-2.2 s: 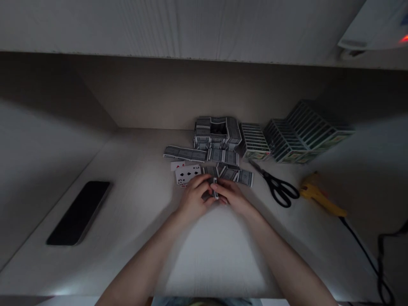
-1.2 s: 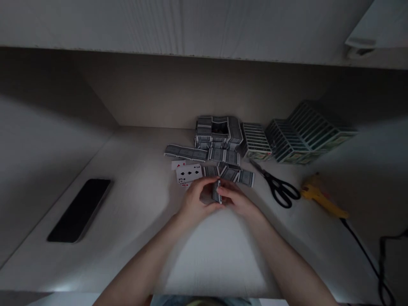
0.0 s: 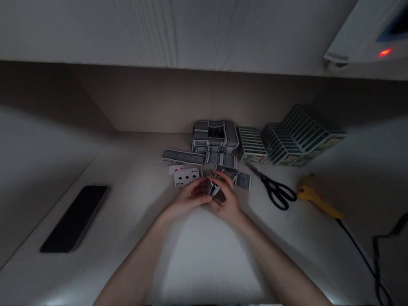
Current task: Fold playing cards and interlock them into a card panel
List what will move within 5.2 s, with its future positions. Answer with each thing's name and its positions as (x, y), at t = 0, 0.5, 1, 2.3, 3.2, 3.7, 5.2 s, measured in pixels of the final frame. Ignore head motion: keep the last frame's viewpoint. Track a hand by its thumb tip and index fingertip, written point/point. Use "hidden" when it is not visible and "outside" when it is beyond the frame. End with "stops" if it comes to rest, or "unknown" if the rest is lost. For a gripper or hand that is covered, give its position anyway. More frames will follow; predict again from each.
folded gray patterned card piece: (215, 191) (208, 186) (208, 185) (207, 184) (205, 204) (215, 183) (215, 187)
low spades playing card: (186, 177) (186, 177) (186, 177) (186, 177) (186, 177) (189, 179) (197, 192)
left hand: (211, 199)/(212, 180) (204, 195)/(207, 177) (203, 194)/(208, 177) (203, 195)/(209, 177) (207, 190)/(200, 203) (191, 184)/(192, 181) (197, 183)/(200, 181)
right hand: (211, 197)/(210, 179) (216, 185)/(215, 177) (215, 184)/(214, 182) (209, 191)/(208, 182) (207, 197)/(204, 204) (222, 179)/(221, 186) (216, 184)/(214, 185)

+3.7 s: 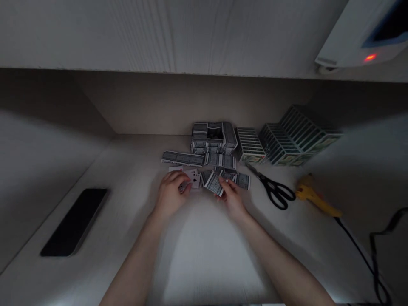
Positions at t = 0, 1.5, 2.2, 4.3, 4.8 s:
folded gray patterned card piece: (215, 184) (215, 188) (210, 185) (223, 175) (223, 176)
low spades playing card: (189, 180) (197, 193) (199, 197) (184, 178) (183, 177)
left hand: (191, 184)/(192, 182) (196, 184)/(200, 182) (197, 185)/(199, 179) (203, 191)/(207, 181) (201, 188)/(206, 180)
right hand: (221, 180)/(221, 186) (215, 184)/(214, 186) (208, 192)/(208, 190) (232, 178)/(234, 175) (232, 179)/(235, 174)

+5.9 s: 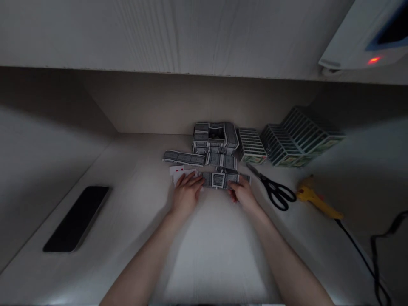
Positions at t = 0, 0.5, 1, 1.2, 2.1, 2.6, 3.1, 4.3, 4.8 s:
folded gray patterned card piece: (221, 180) (218, 179) (218, 180) (218, 179) (215, 187) (215, 189) (214, 190) (213, 194) (210, 189)
low spades playing card: (184, 177) (184, 177) (177, 182) (172, 187) stops
left hand: (201, 188)/(207, 181) (201, 188)/(203, 180) (203, 189)/(202, 176) (203, 189)/(203, 172) (210, 200)/(208, 180) (209, 202)/(210, 182) (209, 202)/(209, 181) (215, 206)/(212, 185) (211, 198)/(203, 174)
right hand: (228, 183)/(230, 183) (226, 185)/(230, 182) (230, 178)/(229, 176) (230, 178)/(230, 179) (227, 182)/(228, 184) (226, 183)/(226, 184) (224, 183)/(224, 184) (219, 188)/(219, 189) (216, 187)/(215, 189)

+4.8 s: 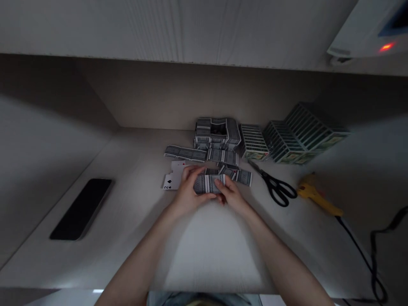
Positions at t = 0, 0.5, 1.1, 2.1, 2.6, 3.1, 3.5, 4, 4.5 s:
folded gray patterned card piece: (210, 184) (210, 186) (211, 193) (213, 177) (211, 178) (212, 179) (211, 179) (209, 182) (209, 183)
low spades playing card: (173, 182) (173, 182) (173, 182) (184, 182) (186, 182) hidden hidden hidden hidden
ace of spades playing card: hidden hidden hidden hidden hidden hidden (190, 185) (183, 180) (182, 181)
left hand: (212, 192)/(204, 168) (199, 177)/(199, 176) (202, 180)/(202, 182) (190, 191)/(192, 174) (187, 188)/(189, 177) (187, 181)/(191, 180) (190, 184)/(193, 183) (182, 172)/(183, 166) (181, 171)/(183, 167)
right hand: (217, 181)/(216, 183) (207, 200)/(212, 173) (206, 203)/(209, 183) (212, 187)/(219, 171) (211, 188)/(217, 172) (211, 188)/(216, 172) (211, 188)/(216, 171) (209, 192)/(214, 174) (208, 194)/(213, 175)

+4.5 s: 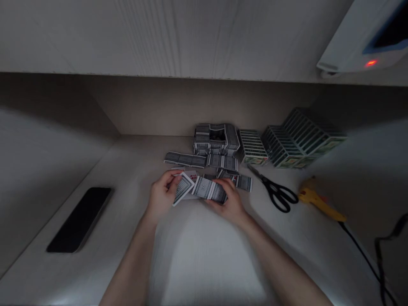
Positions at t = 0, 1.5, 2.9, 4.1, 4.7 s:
folded gray patterned card piece: (209, 190) (208, 205) (212, 201) (216, 197) (216, 197)
ace of spades playing card: (182, 189) (191, 208) (198, 197) stops
left hand: (182, 178)/(183, 174) (198, 197)/(203, 184) (202, 190)/(199, 196) (202, 188)/(203, 193) (202, 187)/(200, 202)
right hand: (209, 201)/(213, 182) (201, 218)/(200, 194) (204, 210)/(207, 190) (208, 209)/(211, 186) (208, 209)/(211, 187)

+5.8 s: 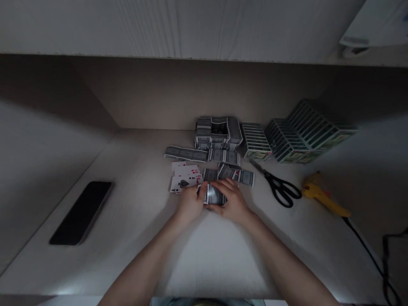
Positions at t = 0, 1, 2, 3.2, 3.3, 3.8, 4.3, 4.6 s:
folded gray patterned card piece: (214, 195) (239, 166) (225, 174) (217, 184) (217, 185) (218, 187) (220, 191) (221, 191)
ace of spades playing card: (184, 184) (184, 184) (190, 191) (190, 191) (181, 187) stops
small folded gray patterned card piece: (210, 174) (211, 176) (202, 175) (199, 180) (199, 181) (201, 183) (205, 187) (206, 186)
left hand: (207, 184)/(208, 196) (212, 191)/(215, 174) (206, 186)/(199, 166) (197, 189)/(207, 173) (196, 189)/(207, 174) (198, 192)/(208, 173) (203, 195)/(209, 173) (205, 196)/(212, 175)
right hand: (208, 207)/(210, 184) (237, 173)/(246, 165) (221, 183)/(229, 167) (217, 194)/(217, 176) (217, 194)/(217, 176) (217, 196)/(217, 179) (215, 198)/(214, 181) (214, 199)/(215, 181)

